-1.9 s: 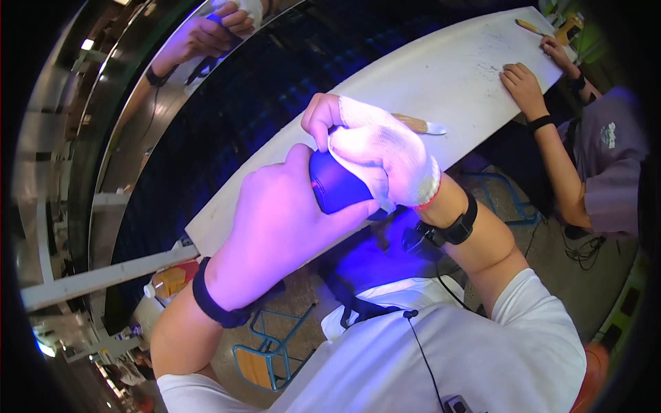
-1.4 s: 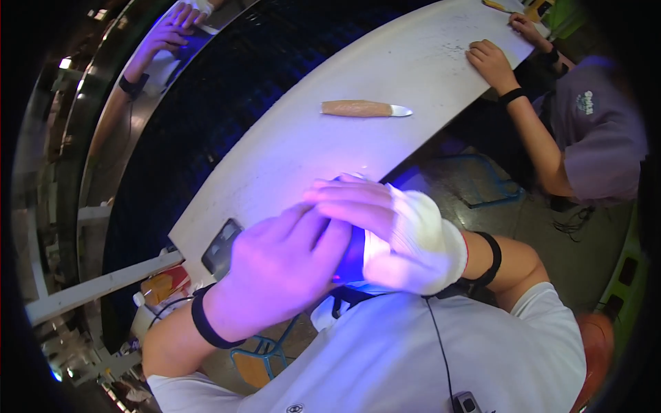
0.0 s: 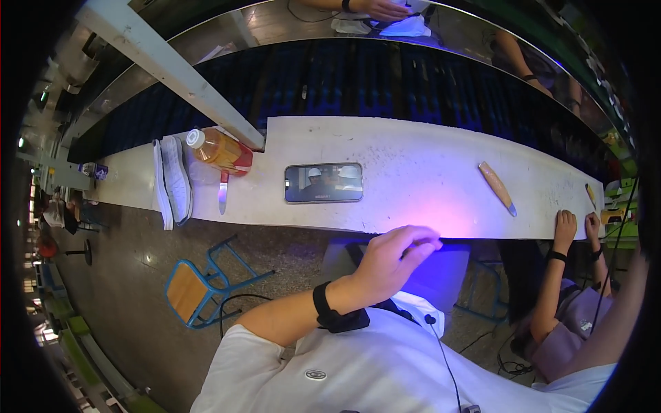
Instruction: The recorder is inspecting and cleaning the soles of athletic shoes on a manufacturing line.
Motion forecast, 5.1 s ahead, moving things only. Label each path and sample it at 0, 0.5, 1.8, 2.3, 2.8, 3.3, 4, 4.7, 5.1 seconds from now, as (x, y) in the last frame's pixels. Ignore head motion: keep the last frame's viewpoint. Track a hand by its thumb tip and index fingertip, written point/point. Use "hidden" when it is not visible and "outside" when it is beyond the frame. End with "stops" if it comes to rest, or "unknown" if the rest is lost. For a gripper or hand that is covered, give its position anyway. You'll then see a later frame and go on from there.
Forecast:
left hand: (428, 246)/(432, 234) (373, 238)/(372, 255) unknown

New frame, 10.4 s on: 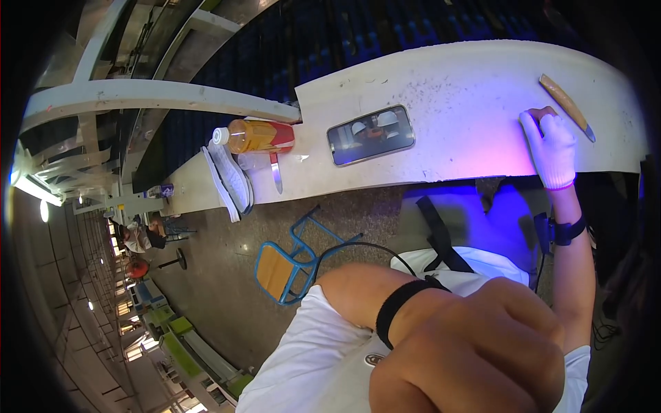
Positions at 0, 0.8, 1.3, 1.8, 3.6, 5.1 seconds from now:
left hand: outside outside outside outside (425, 173)/(445, 159) (369, 216)/(374, 211)

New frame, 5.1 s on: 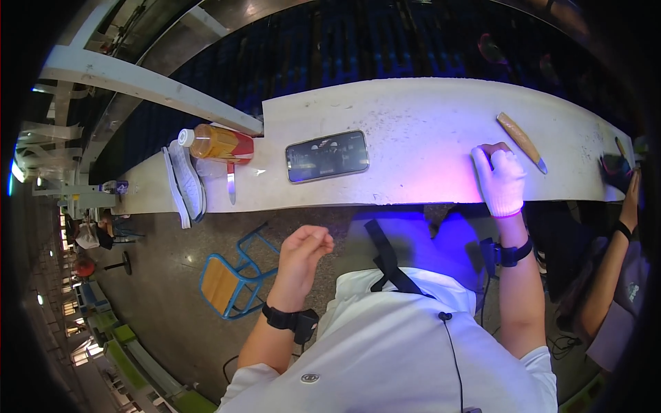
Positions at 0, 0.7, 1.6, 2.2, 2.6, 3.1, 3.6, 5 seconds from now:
left hand: (318, 235)/(323, 230) outside outside outside (365, 202)/(426, 240) (339, 142)/(416, 125) (340, 136)/(416, 120) (375, 133)/(446, 119)
right hand: (477, 153)/(482, 153) (475, 151)/(480, 154) (476, 150)/(482, 152) (477, 152)/(482, 153) (476, 154)/(482, 154) (476, 153)/(482, 154) (475, 154)/(481, 155) (442, 190)/(477, 141)

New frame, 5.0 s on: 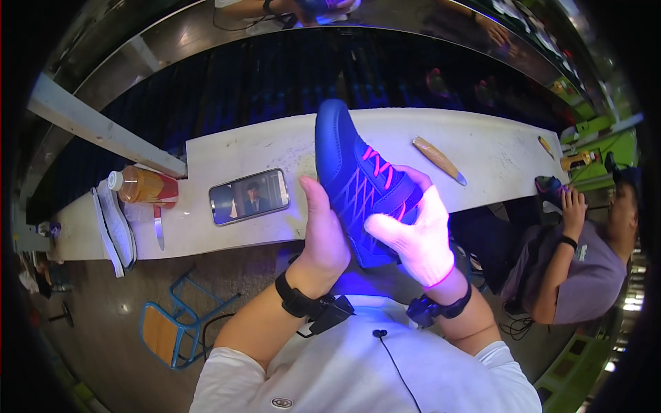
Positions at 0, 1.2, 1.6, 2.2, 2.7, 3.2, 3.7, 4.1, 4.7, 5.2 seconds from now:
navy shoe upper with pink laces: (362, 186) (389, 207) (385, 208) (356, 223) (352, 217) (364, 216) (394, 201) (404, 207) (396, 226) (389, 233)
white shoe sole with dark tread: hidden outside (404, 18) (406, 123) (402, 179) (455, 196) (456, 192) (430, 243) (422, 263) (411, 270)
left hand: (295, 172)/(363, 151) (366, 148)/(381, 147) (419, 240)/(389, 191) (367, 260)/(351, 209) (350, 263)/(333, 199) (366, 247)/(364, 201) (406, 226)/(399, 184) (395, 236)/(397, 224) (402, 287)/(369, 260) (389, 291)/(358, 267)
right hand: (364, 219)/(394, 168) (421, 221)/(383, 190) outside outside (399, 240)/(407, 231) (470, 223)/(480, 211) (492, 200)/(473, 179) (434, 252)/(439, 231) (405, 275)/(424, 251) (390, 293)/(413, 267)

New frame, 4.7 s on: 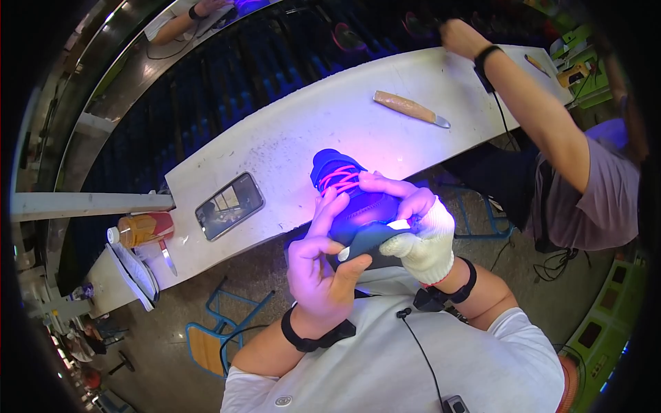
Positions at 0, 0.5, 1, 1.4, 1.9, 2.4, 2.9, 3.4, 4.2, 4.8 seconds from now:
navy shoe upper with pink laces: (353, 201) (350, 211) (323, 205) (307, 215) (288, 224) (302, 223) (382, 196) (383, 192) (400, 169) (380, 160)
white shoe sole with dark tread: (374, 243) (371, 251) (337, 240) (312, 254) (297, 253) (315, 249) (374, 229) (391, 228) (417, 185) (383, 180)
left hand: (374, 268)/(334, 245) (360, 274)/(321, 255) (294, 250)/(297, 220) (333, 280)/(304, 230) (295, 272)/(262, 216) (312, 279)/(272, 208) (377, 235)/(365, 202) (406, 235)/(385, 227) (387, 208)/(383, 188) (363, 203)/(354, 152)
right hand: (375, 254)/(396, 221) (366, 274)/(390, 240) (337, 256)/(364, 222) (329, 258)/(342, 233) (319, 249)/(327, 220) (329, 247)/(339, 225) (400, 275)/(410, 203) (397, 261)/(408, 199) (442, 192)/(432, 166) (429, 164)/(425, 150)

